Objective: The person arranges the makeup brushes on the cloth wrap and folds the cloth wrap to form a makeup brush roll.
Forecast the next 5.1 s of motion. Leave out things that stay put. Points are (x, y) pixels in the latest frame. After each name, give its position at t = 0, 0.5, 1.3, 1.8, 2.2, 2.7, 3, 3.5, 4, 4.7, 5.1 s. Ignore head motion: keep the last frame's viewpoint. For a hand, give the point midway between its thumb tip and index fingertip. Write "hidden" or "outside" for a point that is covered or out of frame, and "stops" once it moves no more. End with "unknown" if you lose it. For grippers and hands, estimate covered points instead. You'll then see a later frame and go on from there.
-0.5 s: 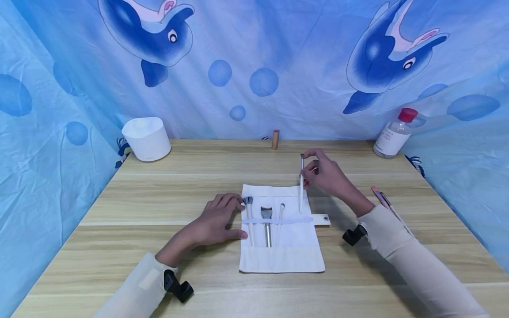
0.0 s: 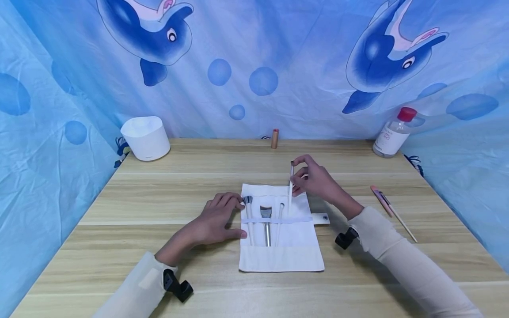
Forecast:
thin white makeup brush: (290, 190) (288, 204) (288, 221) stops
thin cream makeup brush with dark tip: (398, 216) (398, 216) (398, 216) (398, 216) (398, 216) (398, 216) (405, 215) (399, 193) (386, 183) (351, 178) (331, 176)
right hand: (288, 172) (284, 186) (293, 204) (290, 202) (331, 190) (388, 198) (393, 205) (395, 189) (379, 163) (345, 155) (327, 155)

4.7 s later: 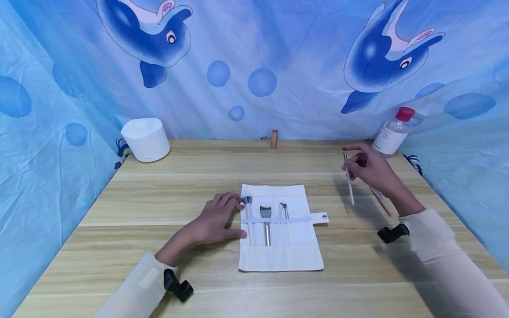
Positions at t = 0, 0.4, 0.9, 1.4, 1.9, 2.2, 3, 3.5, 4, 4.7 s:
thin cream makeup brush with dark tip: (349, 178) (329, 176) (307, 182) (297, 191) (296, 213) (297, 225) stops
small pink makeup brush: (381, 201) (381, 201) (381, 201) (381, 201) (381, 201) (381, 201) (381, 201) (378, 195) (375, 188) (343, 182)
right hand: (343, 154) (326, 155) (304, 160) (294, 171) (290, 192) (295, 206) (353, 180) (374, 193) (367, 186) (336, 175)

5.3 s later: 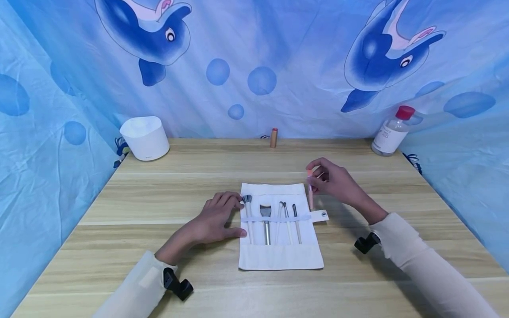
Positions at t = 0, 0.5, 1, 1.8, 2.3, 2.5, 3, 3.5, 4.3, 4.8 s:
white cloth brush wrap: (279, 227) (279, 227) (279, 227) (279, 226) (278, 203) (275, 205) (275, 201) (275, 200) (275, 198) (275, 196)
small pink makeup brush: (311, 190) (304, 206) (306, 227) (284, 183) stops
left hand: (239, 222) (239, 222) (239, 222) (237, 194) (228, 223) (234, 238) (237, 220) (240, 212) (244, 210) (249, 207)
right hand: (305, 176) (297, 191) (300, 206) (250, 272) (293, 241) (305, 234) (308, 220) (305, 216) (302, 208) (297, 205)

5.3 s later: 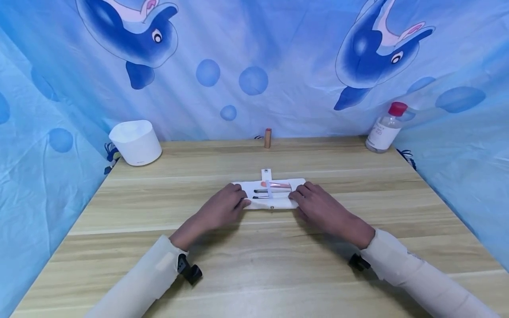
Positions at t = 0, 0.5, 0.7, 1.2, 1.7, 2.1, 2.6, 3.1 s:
left hand: (242, 205) (245, 197) (245, 200) (243, 198) (245, 197) (250, 197) stops
right hand: (291, 203) (290, 196) (289, 191) (281, 192) (275, 186) (270, 190) (271, 194) (269, 194)

